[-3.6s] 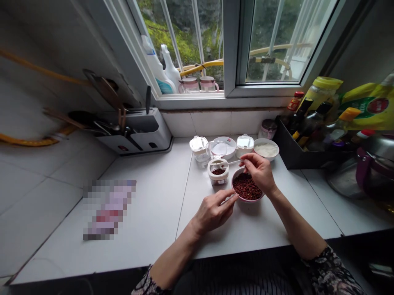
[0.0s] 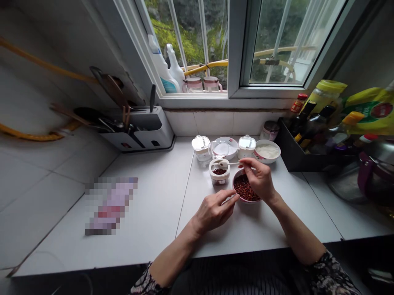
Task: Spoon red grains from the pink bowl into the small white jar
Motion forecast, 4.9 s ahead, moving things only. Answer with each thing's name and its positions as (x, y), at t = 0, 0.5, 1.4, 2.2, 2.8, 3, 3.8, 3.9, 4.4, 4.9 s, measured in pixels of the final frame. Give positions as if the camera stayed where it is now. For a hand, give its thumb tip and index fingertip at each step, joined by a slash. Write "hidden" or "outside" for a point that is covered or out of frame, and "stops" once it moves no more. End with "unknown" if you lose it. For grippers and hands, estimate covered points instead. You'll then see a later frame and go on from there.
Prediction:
small white plastic spoon: (230, 164) (247, 177) (246, 176) (246, 176) (237, 165) (228, 168) (248, 176) stops
right hand: (244, 164)/(239, 163) (257, 168)/(252, 172) (256, 170)/(250, 173) (257, 169)/(253, 169) (250, 160)/(246, 161) (241, 169)/(234, 169) (257, 169)/(252, 172) stops

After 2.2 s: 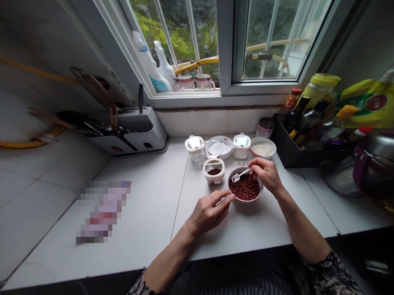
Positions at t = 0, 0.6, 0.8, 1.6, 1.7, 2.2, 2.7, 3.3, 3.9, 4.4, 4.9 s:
small white plastic spoon: (241, 175) (231, 164) (221, 167) (243, 175) (242, 176) (242, 177) (241, 175) (242, 174) (231, 165) (238, 165) (241, 176)
right hand: (252, 167)/(248, 168) (244, 159)/(240, 160) (235, 168)/(228, 169) (252, 167)/(247, 171) (252, 167)/(247, 171) (251, 168)/(247, 171) (252, 167)/(248, 169) (252, 167)/(249, 168) (243, 161)/(240, 161) (251, 162)/(244, 163) (250, 169)/(245, 172)

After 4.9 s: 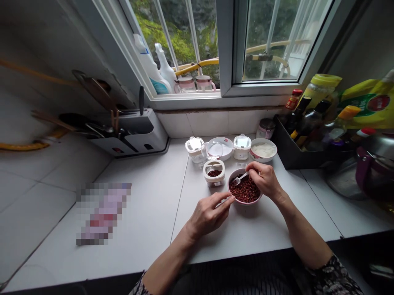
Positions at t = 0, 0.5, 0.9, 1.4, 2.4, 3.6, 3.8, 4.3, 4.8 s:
small white plastic spoon: (241, 178) (242, 179) (240, 179) (242, 174) (244, 173) (241, 176) (242, 172) (225, 169) (244, 165)
right hand: (250, 170)/(245, 174) (251, 170)/(246, 175) (251, 171)/(246, 174) (253, 167)/(250, 168) (253, 166)/(249, 170) (251, 168)/(247, 170) (253, 164)/(250, 165) (238, 169)/(230, 171) (253, 170)/(251, 174)

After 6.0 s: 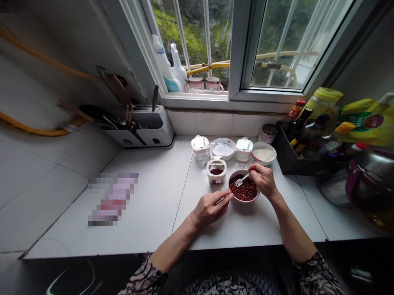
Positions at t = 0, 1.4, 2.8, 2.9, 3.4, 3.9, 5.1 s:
small white plastic spoon: (243, 179) (235, 167) (240, 180) (240, 180) (238, 182) (239, 183) (239, 186)
right hand: (251, 171)/(247, 174) (246, 162)/(243, 163) (249, 174)/(245, 177) (249, 173)/(245, 175) (247, 174)/(243, 177) (248, 174)/(245, 176) (248, 177)/(244, 181)

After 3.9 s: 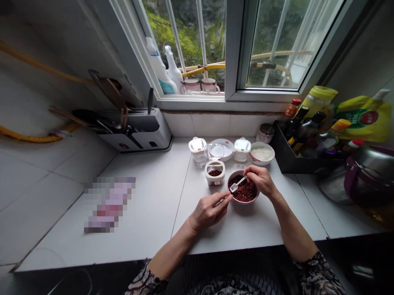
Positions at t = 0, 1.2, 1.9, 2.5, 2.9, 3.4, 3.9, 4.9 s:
small white plastic spoon: (238, 184) (239, 187) (242, 181) (242, 180) (237, 171) (220, 171) (240, 178) (239, 181)
right hand: (247, 174)/(244, 177) (247, 178)/(243, 181) (251, 173)/(247, 177) (252, 172)/(248, 174) (248, 164)/(245, 165) (233, 173)/(223, 174) (248, 171)/(244, 174) (248, 173)/(245, 176)

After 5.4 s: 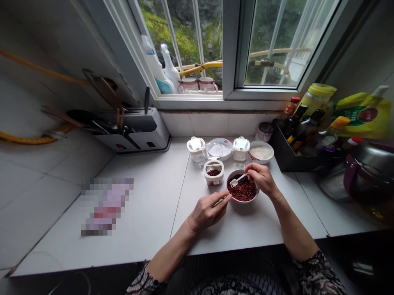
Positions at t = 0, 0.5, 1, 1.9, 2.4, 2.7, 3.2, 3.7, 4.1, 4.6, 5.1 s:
small white plastic spoon: (238, 179) (239, 175) (220, 169) (240, 176) (239, 176) (239, 177) (234, 167) (222, 169) (242, 176) (239, 177) (239, 178)
right hand: (248, 171)/(245, 173) (249, 168)/(247, 169) (233, 171)/(225, 172) (250, 170)/(246, 172) (249, 169)/(246, 171) (249, 169)/(247, 171) (244, 164)/(242, 164) (235, 173)/(224, 173) (251, 169)/(246, 172) (248, 170)/(243, 174) (248, 171)/(243, 174)

